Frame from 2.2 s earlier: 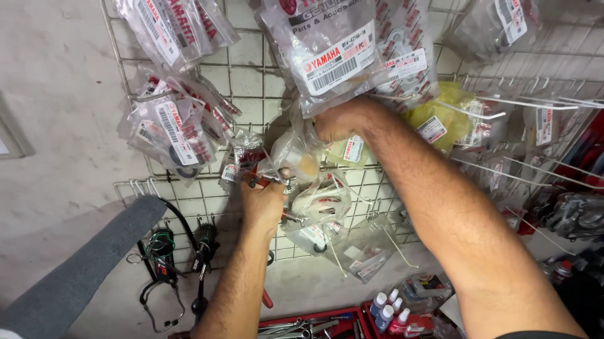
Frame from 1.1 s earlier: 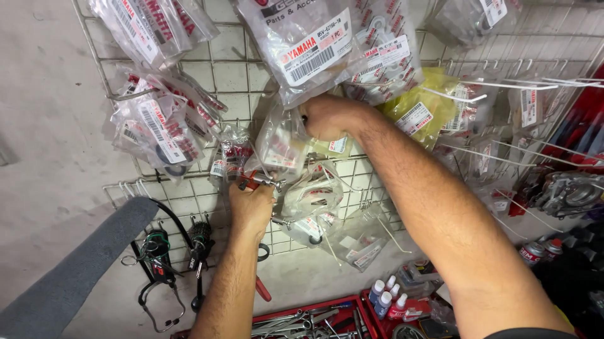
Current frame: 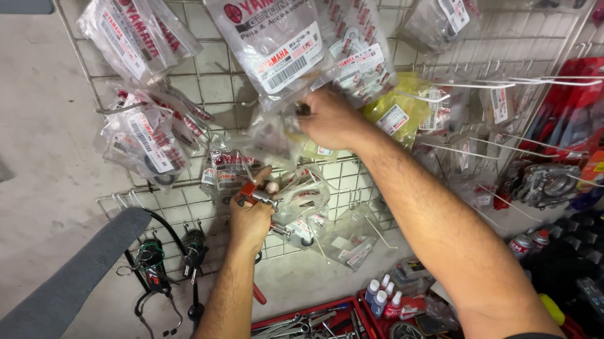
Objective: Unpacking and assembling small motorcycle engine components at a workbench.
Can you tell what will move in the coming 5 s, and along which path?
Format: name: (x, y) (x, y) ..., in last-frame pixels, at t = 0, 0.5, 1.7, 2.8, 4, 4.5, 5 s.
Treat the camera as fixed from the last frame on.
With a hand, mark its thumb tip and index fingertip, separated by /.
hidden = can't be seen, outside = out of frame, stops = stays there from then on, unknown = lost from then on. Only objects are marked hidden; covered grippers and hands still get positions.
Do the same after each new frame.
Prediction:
orange valve spring compressor: (249, 192) (215, 247) outside outside outside outside outside
clear parts bag with white label: (274, 135) (250, 146) outside outside outside outside outside
small parts bag with yellow insert: hidden (279, 164) outside outside outside outside outside
left hand: (274, 186)/(269, 171) (255, 229)/(249, 213) outside outside outside outside outside
right hand: (293, 125)/(296, 134) (298, 162)/(286, 156) outside outside outside outside outside

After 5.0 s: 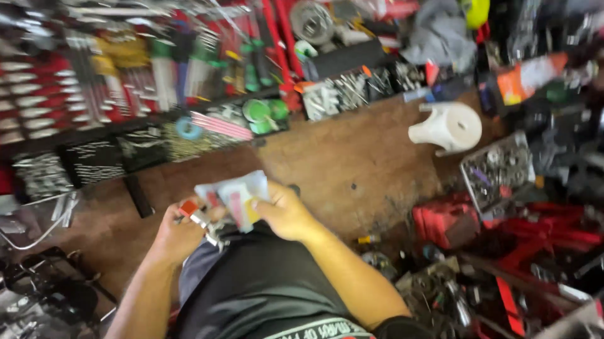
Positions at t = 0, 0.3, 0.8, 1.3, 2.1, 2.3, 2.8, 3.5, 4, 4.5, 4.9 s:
orange valve spring compressor: (190, 208) (281, 189) (337, 119) (410, 116) (449, 102) (441, 96) (441, 73) (427, 66) (447, 59) (419, 63) (423, 70)
clear parts bag with white label: (222, 200) (307, 186) (407, 157) (433, 101) (462, 91) (466, 83) (468, 67) (453, 59) (479, 55) (459, 63) (436, 55)
small parts bag with yellow insert: (243, 200) (321, 193) (410, 160) (444, 97) (468, 93) (477, 79) (477, 66) (479, 64) (499, 53) (490, 59) (472, 82)
left hand: (215, 208)/(214, 209) (288, 199)/(287, 181) (357, 126)/(353, 129) (408, 119)/(410, 110) (453, 100)/(448, 100) (456, 98)/(446, 98) (451, 72)/(452, 71) (443, 62)/(438, 54) (461, 60)/(463, 54) (439, 69)/(438, 67) (440, 79)/(436, 71)
right hand: (251, 206)/(245, 195) (323, 200)/(324, 191) (409, 162)/(416, 165) (432, 99)/(430, 103) (459, 95)/(455, 97) (469, 81)/(463, 85) (469, 72)/(461, 67) (471, 68)/(465, 66) (485, 61)/(478, 50) (482, 61)/(480, 55) (484, 73)/(479, 69)

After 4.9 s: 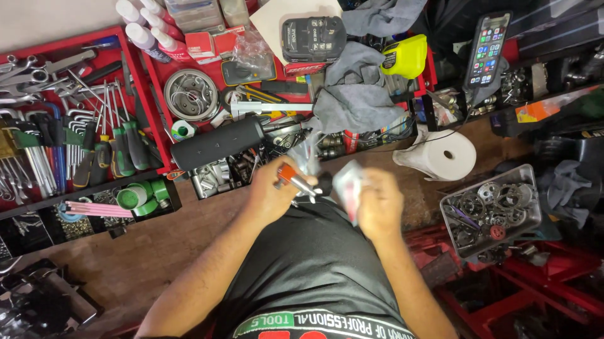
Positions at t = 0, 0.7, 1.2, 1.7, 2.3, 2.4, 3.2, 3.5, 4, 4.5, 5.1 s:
orange valve spring compressor: (287, 174) (306, 190) (275, 173) (293, 171) (315, 174) (318, 176) (303, 168) (293, 160) (239, 181) (228, 291) outside
clear parts bag with white label: (306, 155) (321, 178) (319, 173) (345, 168) (327, 154) (326, 155) (291, 139) (284, 128) (251, 184) (200, 294) outside
small parts bag with yellow insert: (349, 188) (340, 212) (365, 214) (368, 219) (383, 209) (383, 211) (371, 199) (365, 188) (338, 193) (262, 267) outside
left hand: (309, 183)/(303, 176) (311, 201)/(306, 192) (304, 166)/(290, 170) (317, 172)/(307, 167) (330, 189)/(334, 171) (329, 192)/(337, 175) (312, 184)/(319, 171) (306, 176)/(312, 163) (260, 186)/(266, 172) (251, 283)/(244, 270) outside
right hand: (363, 180)/(363, 171) (327, 193)/(327, 195) (359, 179)/(345, 169) (365, 187)/(357, 182) (388, 183)/(383, 172) (388, 183)/(384, 171) (374, 157)/(375, 155) (366, 152)/(366, 149) (334, 166)/(335, 170) (259, 240)/(256, 234) outside

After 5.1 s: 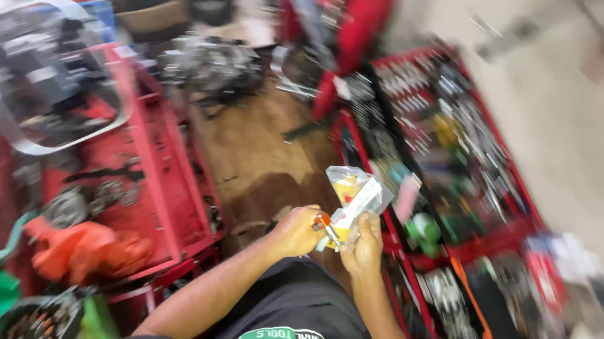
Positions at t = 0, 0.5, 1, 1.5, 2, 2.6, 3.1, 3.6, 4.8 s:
orange valve spring compressor: (323, 221) (244, 155) (215, 99) (227, 92) (265, 169) (316, 243) (330, 238) (327, 228) (320, 232)
clear parts bag with white label: (355, 189) (276, 93) (297, 69) (260, 0) hidden hidden hidden hidden hidden
small parts bag with yellow insert: (342, 229) (266, 140) (231, 84) (239, 72) (263, 136) (300, 202) (313, 201) (314, 194) (312, 199)
left hand: (324, 233)/(323, 232) (250, 163)/(253, 156) (227, 87)/(235, 101) (238, 77)/(247, 86) (274, 150)/(265, 152) (310, 221)/(308, 220) (326, 221)/(330, 222) (328, 205)/(330, 210) (318, 208)/(317, 209)
right hand: (366, 212)/(365, 207) (298, 115)/(301, 119) (309, 84)/(307, 85) (253, 75)/(243, 83) (264, 150)/(263, 142) (309, 205)/(307, 197) (319, 203)/(316, 198) (320, 199)/(316, 191) (311, 203)/(316, 187)

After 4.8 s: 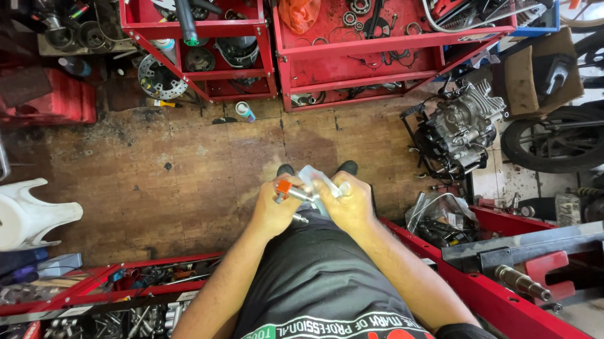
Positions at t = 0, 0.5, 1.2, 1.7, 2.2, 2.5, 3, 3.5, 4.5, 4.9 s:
orange valve spring compressor: (284, 187) (282, 187) (271, 186) (273, 182) (270, 183) (286, 200) (300, 181) (320, 158) (405, 122) (376, 123)
small parts bag with yellow insert: (321, 186) (321, 188) (322, 189) (319, 178) (310, 175) (306, 176) (322, 154) (358, 127) (464, 167) hidden
small metal engine part: hidden hidden hidden hidden hidden hidden hidden hidden (410, 116) (387, 107)
left hand: (310, 190)/(309, 189) (310, 193)/(311, 184) (297, 188)/(294, 187) (300, 188)/(293, 189) (293, 188)/(290, 183) (295, 182)/(290, 182) (302, 159)/(311, 160) (330, 141)/(330, 138) (414, 107)/(417, 108) (383, 99)/(385, 96)
right hand: (317, 184)/(333, 194) (316, 188)/(327, 195) (323, 183)/(331, 183) (317, 179)/(344, 154) (323, 181)/(327, 180) (327, 160)/(306, 164) (337, 140)/(336, 136) (347, 130)/(365, 113) (460, 169)/(461, 176) (393, 101)/(393, 97)

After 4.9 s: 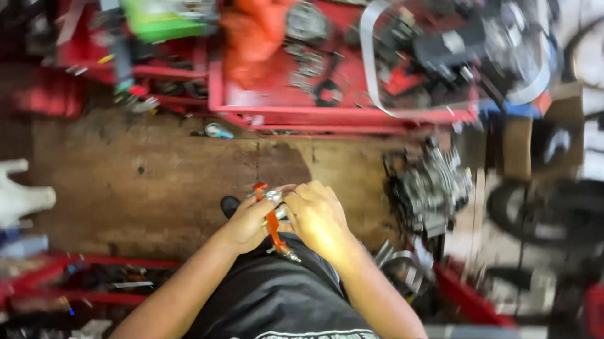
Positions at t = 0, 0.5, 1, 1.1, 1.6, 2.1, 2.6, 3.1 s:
orange valve spring compressor: (271, 221) (98, 246) (9, 252) outside outside outside outside outside
small metal engine part: (281, 209) (99, 229) outside outside outside outside outside outside
left hand: (282, 198)/(291, 190) (85, 220)/(97, 212) outside outside outside outside outside outside
right hand: (281, 209)/(284, 204) (109, 225)/(99, 222) outside outside outside outside outside outside

